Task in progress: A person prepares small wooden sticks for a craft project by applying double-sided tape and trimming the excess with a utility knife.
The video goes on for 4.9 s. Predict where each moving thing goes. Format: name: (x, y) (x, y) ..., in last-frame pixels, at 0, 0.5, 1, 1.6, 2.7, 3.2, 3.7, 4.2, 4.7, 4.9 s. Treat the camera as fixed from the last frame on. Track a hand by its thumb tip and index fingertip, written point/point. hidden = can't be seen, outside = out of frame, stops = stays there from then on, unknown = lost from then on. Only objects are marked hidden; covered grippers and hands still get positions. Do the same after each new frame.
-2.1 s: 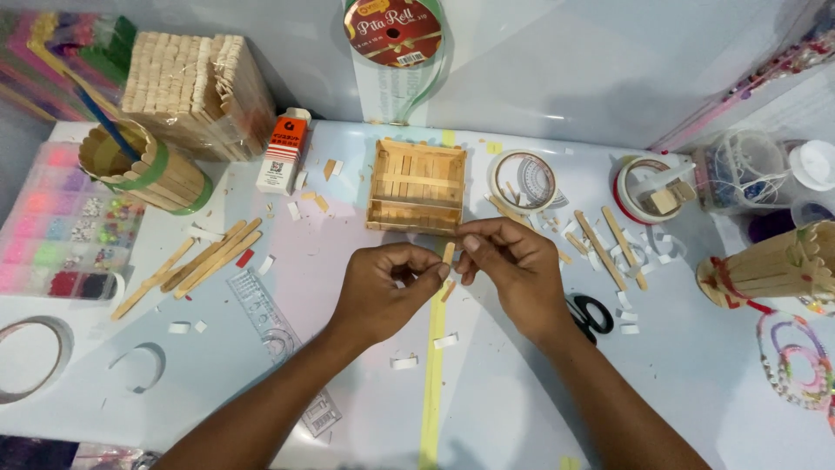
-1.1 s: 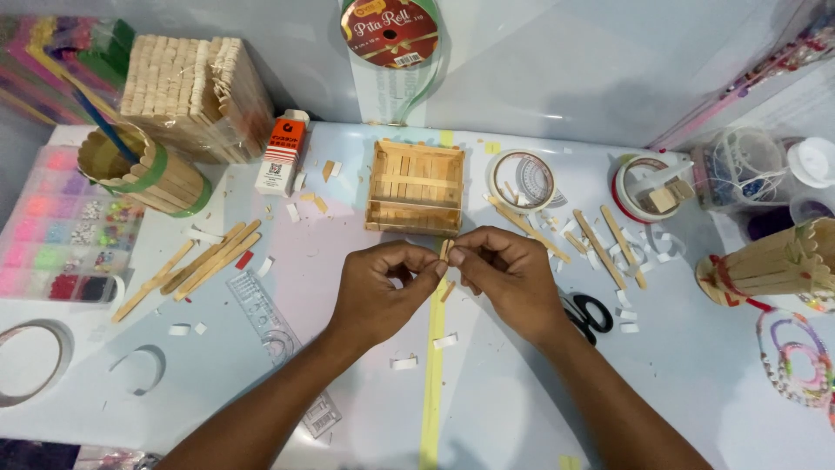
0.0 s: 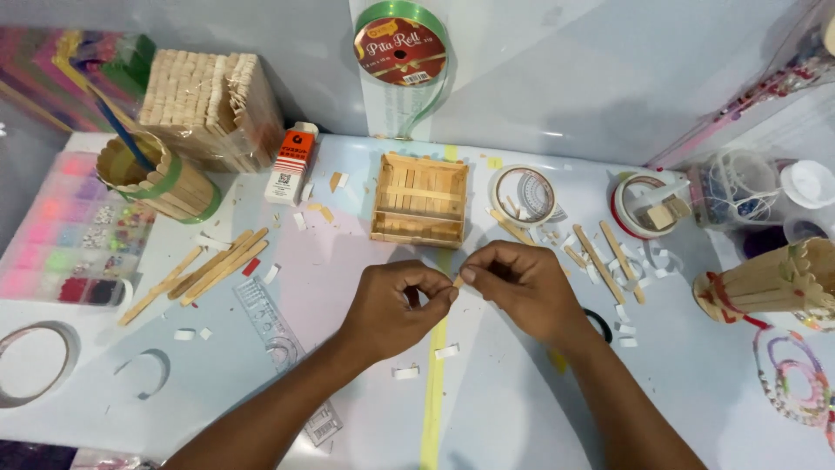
short wooden stick piece: (458, 279) (458, 282) (462, 277) (462, 280) (467, 242) (406, 215) (402, 218) (403, 218) (413, 220) (411, 218)
left hand: (449, 292)/(449, 294) (429, 272)/(438, 269) (435, 278)/(442, 261) (444, 286)/(446, 245) (384, 227)/(398, 206) (391, 225)/(394, 224) (397, 225)/(399, 218) (401, 226)/(401, 218) stops
right hand: (467, 270)/(461, 277) (470, 267)/(463, 277) (473, 262)/(467, 269) (471, 268)/(464, 268) (482, 240)/(480, 240) (424, 215)/(420, 211) (417, 220)/(415, 219) (421, 221)/(414, 217) (437, 214)/(424, 206) (435, 218)/(421, 211)

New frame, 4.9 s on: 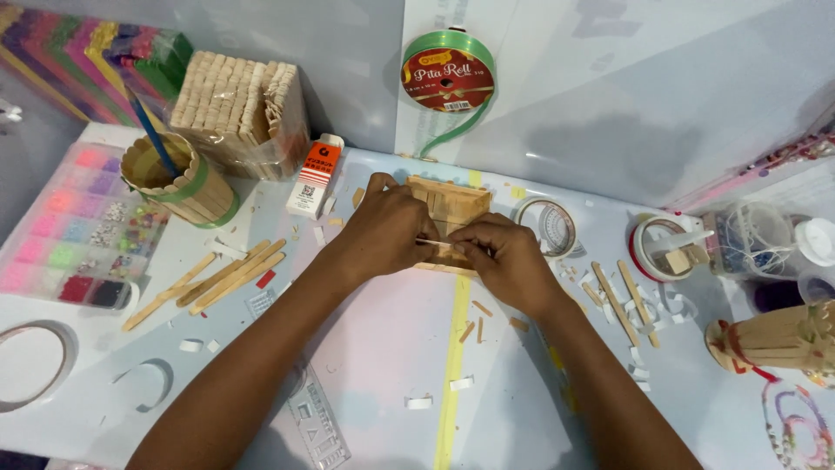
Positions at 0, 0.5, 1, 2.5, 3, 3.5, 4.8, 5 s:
left hand: (427, 251)/(430, 241) (427, 251)/(430, 242) (428, 252)/(432, 244) (425, 254)/(431, 245) (410, 224)/(422, 219) (412, 229)/(421, 224) (431, 253)/(457, 220) (431, 254)/(455, 221)
right hand: (461, 245)/(447, 237) (459, 246)/(447, 238) (454, 248)/(439, 247) stops

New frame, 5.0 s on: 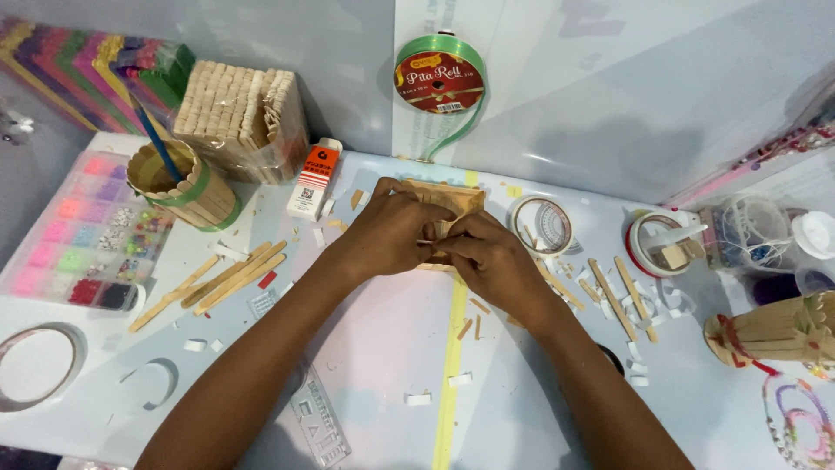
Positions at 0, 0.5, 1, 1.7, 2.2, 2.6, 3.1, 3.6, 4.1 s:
white double-sided tape roll: (540, 225) (540, 225) (540, 225) (540, 225) (540, 225) (549, 221) (559, 222) (512, 287) (517, 314)
left hand: (428, 253)/(452, 220) (426, 250)/(450, 216) (427, 250)/(450, 218) (411, 249)/(441, 232) (464, 216)/(467, 231) (465, 217)/(471, 217) (460, 246)/(472, 242) (492, 318)/(500, 318) (506, 342)/(509, 340)
right hand: (450, 248)/(437, 251) (449, 248)/(438, 250) (451, 250)/(439, 251) (440, 252)/(439, 251) (508, 260)/(507, 260) (549, 235)/(545, 227) (558, 244)/(555, 241) (533, 331)/(536, 287) (521, 329)/(516, 302)

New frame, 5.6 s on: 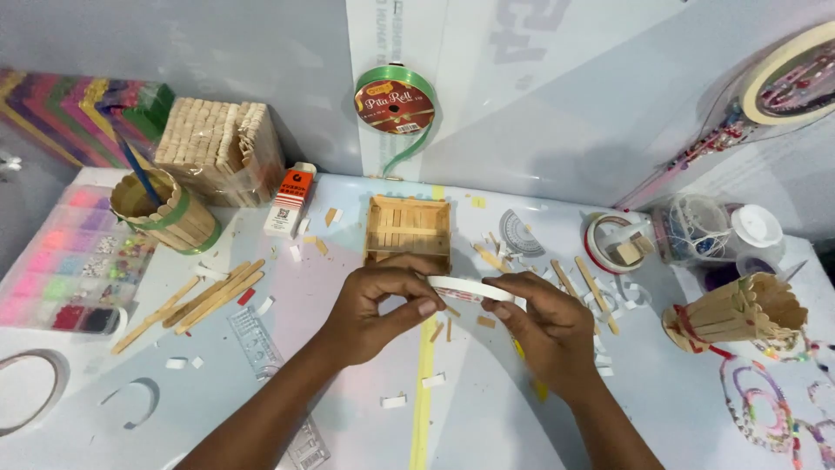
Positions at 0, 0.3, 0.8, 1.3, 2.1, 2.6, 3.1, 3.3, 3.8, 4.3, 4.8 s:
white double-sided tape roll: (471, 290) (473, 293) (472, 302) (478, 322) (469, 271) (483, 270) (496, 282) (495, 288) (495, 302) (484, 300) (480, 304)
left hand: (435, 302)/(444, 305) (449, 310)/(456, 310) (457, 318)/(461, 315) (455, 315)/(463, 315) (448, 295)/(457, 292) (442, 295)/(449, 286) (442, 297)/(451, 293) (445, 299)/(456, 301) (442, 294)/(455, 292) (441, 285)/(443, 272) (442, 288)/(445, 275)
right hand: (494, 307)/(489, 282) (489, 306)/(482, 284) (486, 305)/(470, 284) (486, 295)/(474, 281) (455, 308)/(456, 291) (468, 308)/(472, 295) (479, 298)/(482, 271) (475, 295)/(475, 280) (473, 300)/(477, 290) stops

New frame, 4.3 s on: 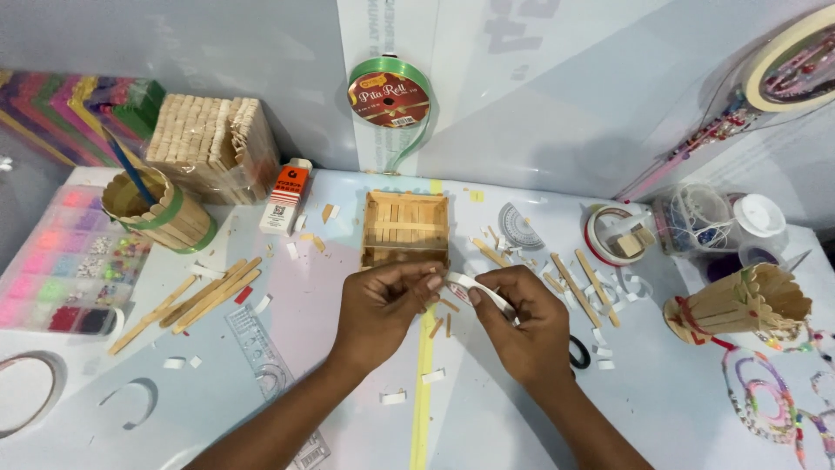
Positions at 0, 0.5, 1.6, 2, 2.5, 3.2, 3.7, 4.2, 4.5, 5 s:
white double-sided tape roll: (481, 295) (478, 299) (489, 380) (499, 383) stops
short wooden stick piece: (449, 325) (449, 325) (449, 325) (449, 325) (451, 328) (462, 306) (464, 292) (459, 281) (451, 285) (453, 287)
left hand: (438, 280)/(440, 268) (439, 283)/(443, 270) (410, 257)/(419, 247) (408, 255)/(416, 244) (420, 270)/(426, 247) (437, 289)/(447, 271) (452, 304)/(459, 284) (443, 290)/(449, 269) (445, 291)/(448, 276) (443, 287)/(448, 279)
right hand: (474, 294)/(479, 286) (468, 295)/(474, 283) (460, 338)/(458, 354) (463, 339)/(459, 339) (458, 322)/(445, 323) (470, 315)/(465, 312) (470, 309)/(469, 289) (473, 294)/(472, 289) (467, 297)/(464, 293) (466, 296)/(462, 295)

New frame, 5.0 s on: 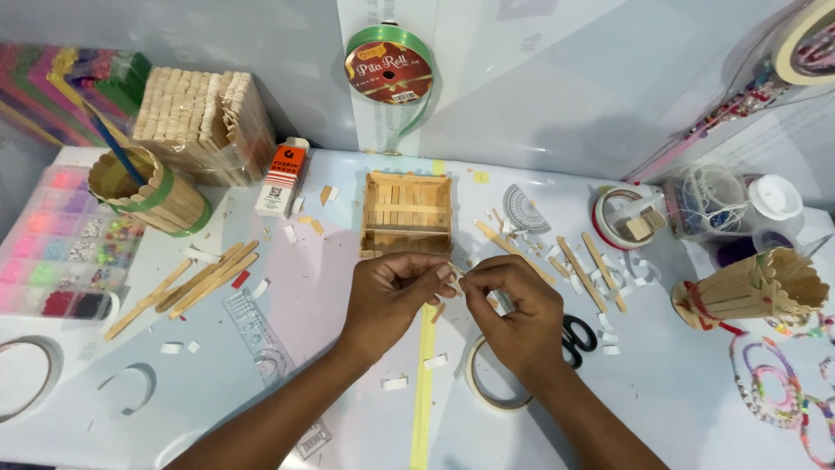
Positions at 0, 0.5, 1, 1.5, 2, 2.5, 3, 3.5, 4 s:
left hand: (445, 272)/(450, 263) (449, 277)/(453, 266) (447, 274)/(452, 256) (448, 276)/(450, 258) (450, 277)/(453, 260) (444, 269)/(445, 251) (447, 276)/(445, 247) (457, 292)/(459, 269) (450, 293)/(446, 242)
right hand: (470, 282)/(465, 280) (465, 287)/(459, 284) (466, 282)/(460, 283) (462, 282)/(455, 283) (459, 278)/(453, 283) (461, 289)/(454, 294) (475, 276)/(468, 282) (472, 286)/(467, 292) (465, 299)/(459, 274)

